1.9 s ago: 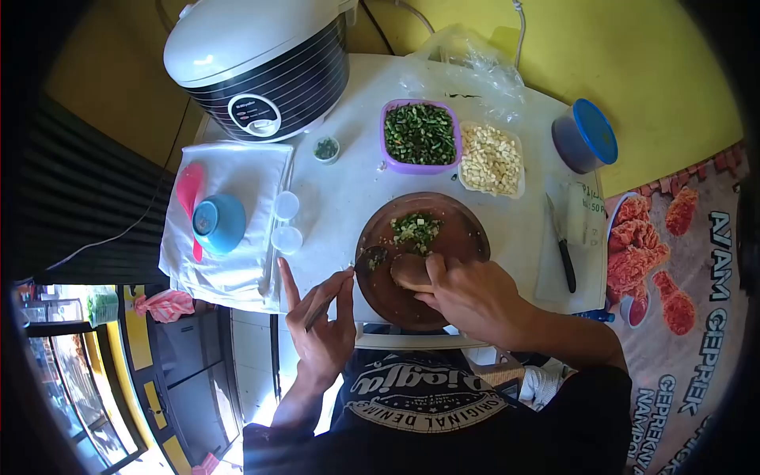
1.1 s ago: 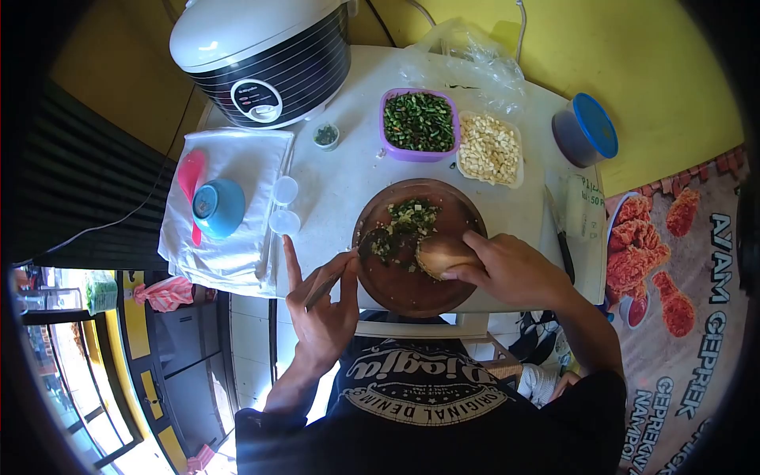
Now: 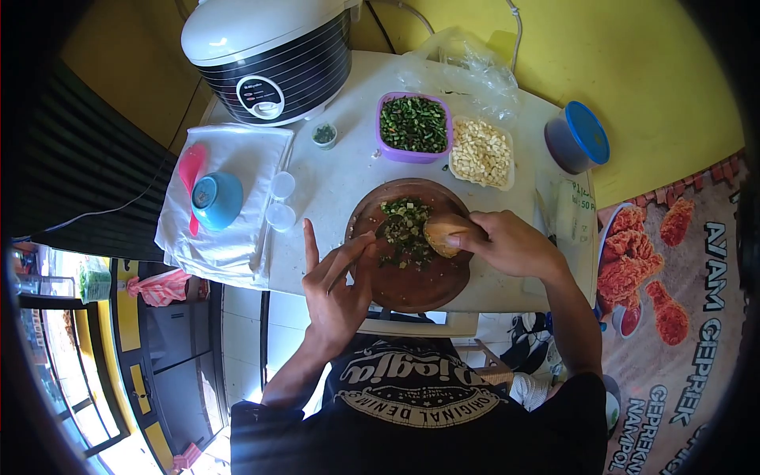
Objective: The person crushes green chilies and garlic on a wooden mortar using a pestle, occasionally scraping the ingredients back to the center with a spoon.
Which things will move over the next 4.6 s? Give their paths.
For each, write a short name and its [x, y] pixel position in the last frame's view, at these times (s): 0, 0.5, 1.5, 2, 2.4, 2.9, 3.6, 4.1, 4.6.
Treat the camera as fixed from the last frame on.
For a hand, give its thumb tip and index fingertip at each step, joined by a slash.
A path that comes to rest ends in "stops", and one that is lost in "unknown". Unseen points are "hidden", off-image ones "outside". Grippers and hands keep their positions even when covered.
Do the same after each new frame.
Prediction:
wooden pestle: [454, 233] [441, 233] [437, 234] [442, 233] [448, 229] [427, 237] [424, 239] [443, 228] [425, 236]
metal spoon: [367, 243] [368, 245] [360, 255] [346, 233] [368, 245] [355, 251] [344, 255] stops
left hand: [369, 251]/[371, 239] [366, 256]/[369, 243] [359, 264]/[363, 251] [345, 241]/[347, 232] [366, 253]/[371, 241] [354, 262]/[356, 249] [346, 258]/[348, 248] [337, 261]/[338, 251] [342, 257]/[344, 246]
right hand: [453, 238]/[475, 236] [442, 247]/[464, 229] [438, 245]/[461, 227] [438, 236]/[458, 237] [445, 230]/[468, 231] [426, 260]/[448, 237] [420, 263]/[445, 240] [439, 233]/[461, 236] [423, 259]/[446, 236]

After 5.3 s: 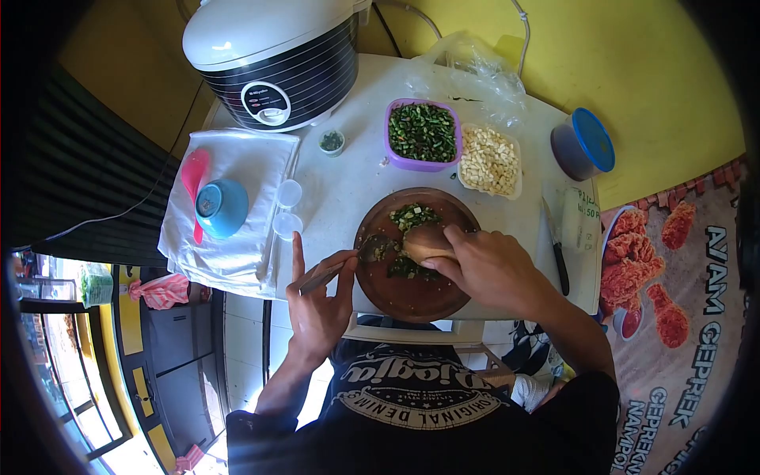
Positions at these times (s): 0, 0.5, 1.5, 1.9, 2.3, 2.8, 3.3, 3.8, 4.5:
wooden pestle: [431, 245] [429, 256] [413, 255] [425, 261] [449, 215] [447, 242] [425, 232] [434, 234] [458, 230]
metal spoon: [348, 261] [343, 263] [343, 259] [360, 265] [371, 223] [352, 251] [343, 240] [362, 226] [379, 257]
left hand: [351, 261]/[351, 256] [344, 268]/[345, 262] [345, 261]/[347, 256] [359, 268]/[363, 258] [376, 224]/[379, 219] [356, 253]/[358, 242] [342, 247]/[345, 235] [364, 236]/[366, 225] [381, 268]/[383, 252]
right hand: [433, 265]/[455, 239] [429, 278]/[454, 256] [411, 274]/[436, 251] [428, 280]/[453, 261] [449, 214]/[468, 221] [450, 262]/[473, 242] [426, 254]/[445, 223] [435, 243]/[455, 225] [455, 245]/[477, 233]

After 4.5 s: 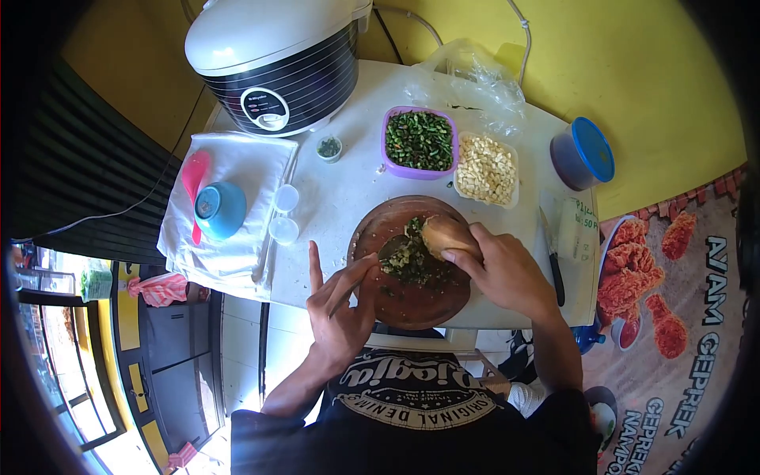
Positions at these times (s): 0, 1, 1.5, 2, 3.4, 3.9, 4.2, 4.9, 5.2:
wooden pestle: [451, 239] [446, 233] [432, 237] [427, 234] [434, 234] [417, 241] [438, 238] [458, 238] [471, 266]
metal spoon: [372, 264] [370, 249] [370, 255] [363, 226] [351, 263] [354, 267] [345, 260] [392, 250] [337, 260]
left hand: [373, 274]/[375, 259] [371, 259]/[374, 246] [369, 266]/[375, 251] [361, 232]/[363, 222] [349, 273]/[354, 262] [354, 276]/[359, 260] [346, 264]/[348, 256] [396, 255]/[401, 245] [344, 267]/[346, 259]
right hand: [447, 253]/[471, 242] [443, 246]/[466, 229] [431, 260]/[450, 228] [428, 239]/[453, 219] [434, 247]/[457, 228] [415, 265]/[438, 237] [433, 242]/[458, 241] [464, 237]/[462, 253] [475, 267]/[477, 280]

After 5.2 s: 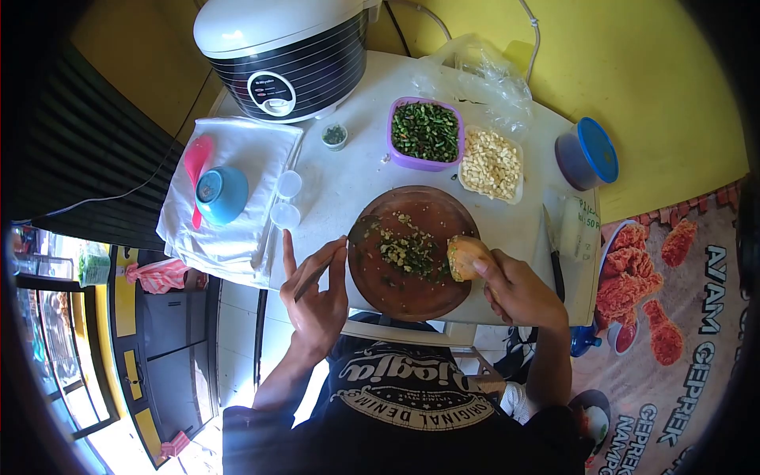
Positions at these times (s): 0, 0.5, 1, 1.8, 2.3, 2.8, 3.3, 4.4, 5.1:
wooden pestle: [474, 259] [462, 244] [428, 236] [428, 232] [467, 249] [419, 233] [417, 226] [454, 266] [453, 238]
metal spoon: [338, 247] [352, 257] [346, 248] [352, 237] [367, 258] [343, 248] [348, 241] [345, 263] [367, 266]
left hand: [345, 254]/[348, 246] [356, 263]/[357, 253] [349, 254]/[351, 243] [354, 241]/[357, 230] [369, 259]/[372, 249] [344, 255]/[347, 247] [351, 247]/[353, 236] [349, 267]/[352, 257] [368, 271]/[372, 261]
right hand: [478, 259]/[479, 273] [460, 260]/[479, 250] [426, 260]/[444, 223] [424, 247]/[447, 226] [472, 249]/[466, 266] [416, 257]/[434, 218] [416, 248]/[433, 213] [451, 277]/[465, 260] [451, 246]/[474, 226]

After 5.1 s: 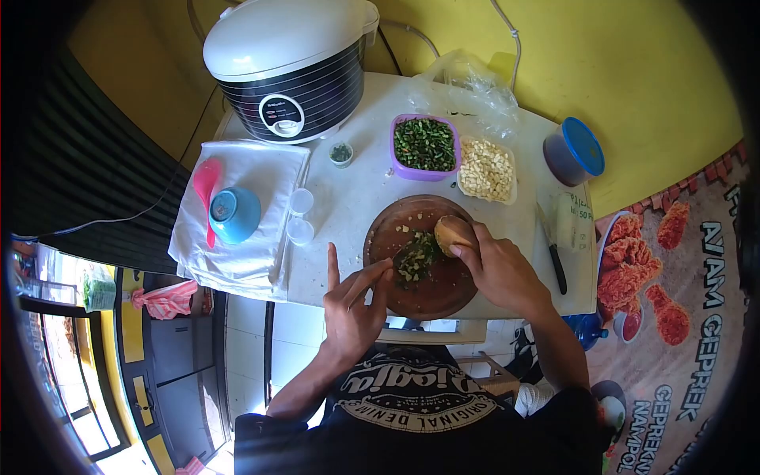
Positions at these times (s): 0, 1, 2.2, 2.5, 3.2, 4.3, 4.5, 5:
wooden pestle: [458, 239] [427, 237] [466, 234] [474, 249] [428, 236] [464, 245] [464, 235] [439, 249]
metal spoon: [384, 270] [364, 249] [383, 237] [371, 252] [364, 249] [369, 248] [404, 264] [364, 254]
left hand: [385, 275]/[388, 265] [365, 254]/[367, 243] [383, 238]/[383, 231] [375, 257]/[376, 244] [366, 249]/[367, 242] [372, 250]/[374, 240] [405, 267]/[408, 255] [366, 260]/[366, 251]
right hand: [458, 246]/[476, 227] [431, 260]/[441, 224] [468, 227]/[466, 236] [477, 253]/[471, 258] [429, 253]/[438, 220] [466, 245]/[470, 248] [465, 235]/[462, 245] [439, 271]/[451, 238]

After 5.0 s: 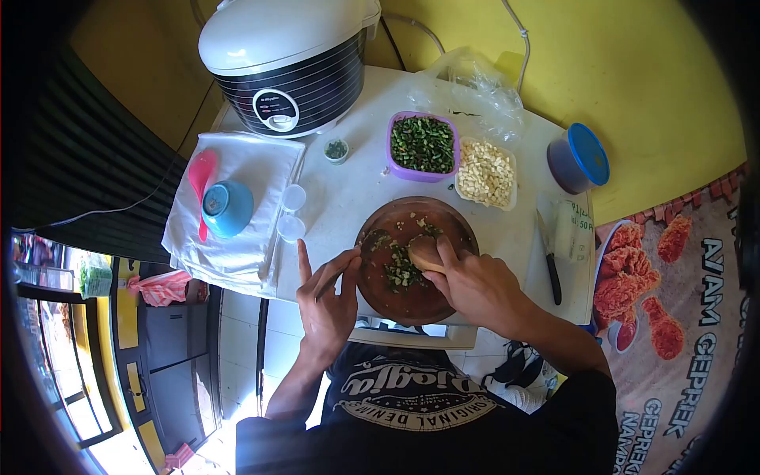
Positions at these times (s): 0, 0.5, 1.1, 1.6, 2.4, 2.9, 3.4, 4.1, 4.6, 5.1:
wooden pestle: [431, 254] [419, 241] [453, 228] [473, 237] [477, 237] [456, 237] [434, 234] [445, 230] [460, 260] [415, 238]
metal spoon: [353, 256] [356, 247] [348, 246] [363, 244] [405, 252] [393, 261] [365, 254] [368, 224] [348, 262] [344, 259]
left hand: [354, 262]/[355, 253] [356, 255]/[359, 247] [351, 247]/[353, 241] [366, 246]/[367, 237] [405, 258]/[411, 249] [395, 267]/[398, 257] [365, 266]/[367, 251] [364, 230]/[366, 221] [352, 264]/[354, 254] [345, 262]/[347, 252]
right hand: [429, 276]/[445, 243] [423, 262]/[439, 233] [455, 229]/[459, 234] [478, 233]/[470, 245] [484, 234]/[475, 244] [457, 242]/[459, 244] [432, 255]/[447, 219] [447, 227]/[443, 232] [459, 268]/[462, 257] [416, 259]/[429, 225]

